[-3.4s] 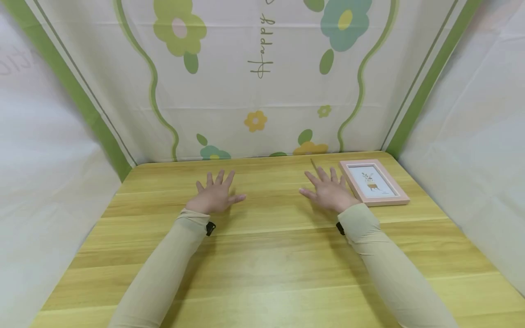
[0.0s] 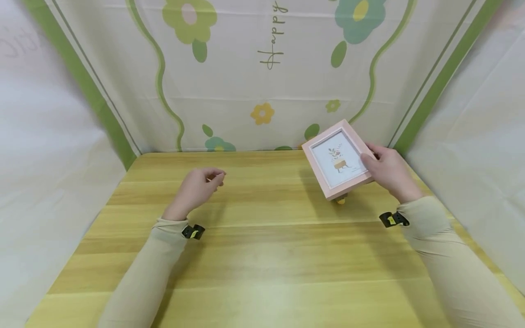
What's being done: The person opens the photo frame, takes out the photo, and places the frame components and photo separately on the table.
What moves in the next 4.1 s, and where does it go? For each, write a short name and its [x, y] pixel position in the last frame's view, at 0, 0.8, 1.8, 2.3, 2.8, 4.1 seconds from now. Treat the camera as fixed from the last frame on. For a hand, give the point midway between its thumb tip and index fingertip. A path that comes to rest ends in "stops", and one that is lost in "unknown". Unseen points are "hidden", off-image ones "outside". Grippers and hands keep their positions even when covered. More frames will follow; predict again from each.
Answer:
pink photo frame: [340, 159] [309, 171] [281, 188] [280, 193] stops
left hand: [224, 176] [221, 176] [209, 174] [210, 178] [215, 180] [256, 187]
right hand: [365, 146] [322, 156] [254, 193] [252, 203] unknown

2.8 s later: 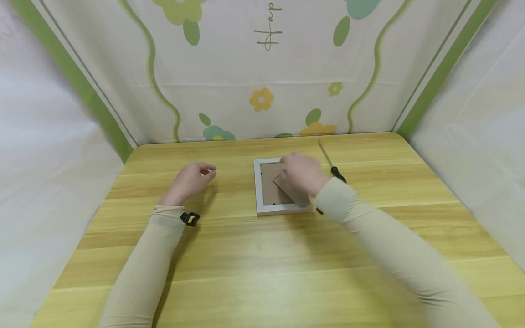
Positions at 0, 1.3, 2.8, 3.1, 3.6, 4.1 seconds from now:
black and yellow screwdriver: [335, 169] [335, 169] [336, 169] [342, 165] [342, 158] [322, 163]
left hand: [214, 171] [257, 177] [263, 191] stops

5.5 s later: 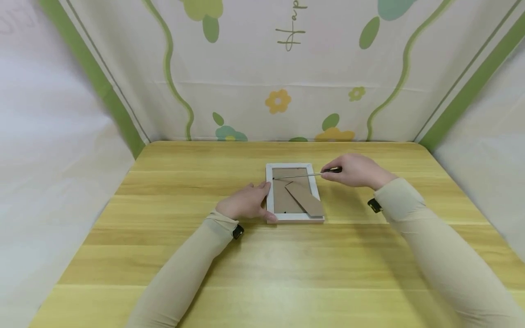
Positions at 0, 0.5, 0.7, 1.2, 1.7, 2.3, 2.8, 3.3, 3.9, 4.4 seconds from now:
black and yellow screwdriver: [318, 174] [312, 165] [311, 163] [311, 163] [308, 160] [298, 158] [291, 159] [299, 157] [314, 159] [311, 163]
right hand: [324, 176] [317, 166] [316, 164] [315, 166] [318, 164] [307, 157] [296, 154] [307, 156] [323, 162] [317, 168]

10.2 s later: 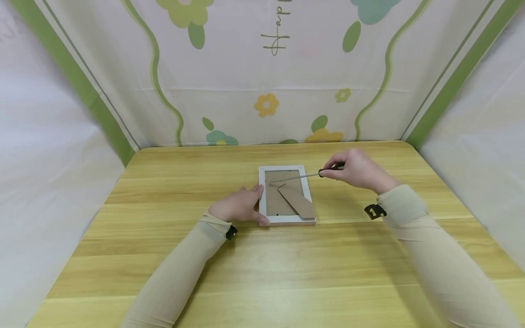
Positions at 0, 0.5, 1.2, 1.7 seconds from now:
black and yellow screwdriver: [316, 174] [315, 176] [303, 164] [290, 157]
right hand: [324, 175] [322, 177] [309, 166] [297, 156]

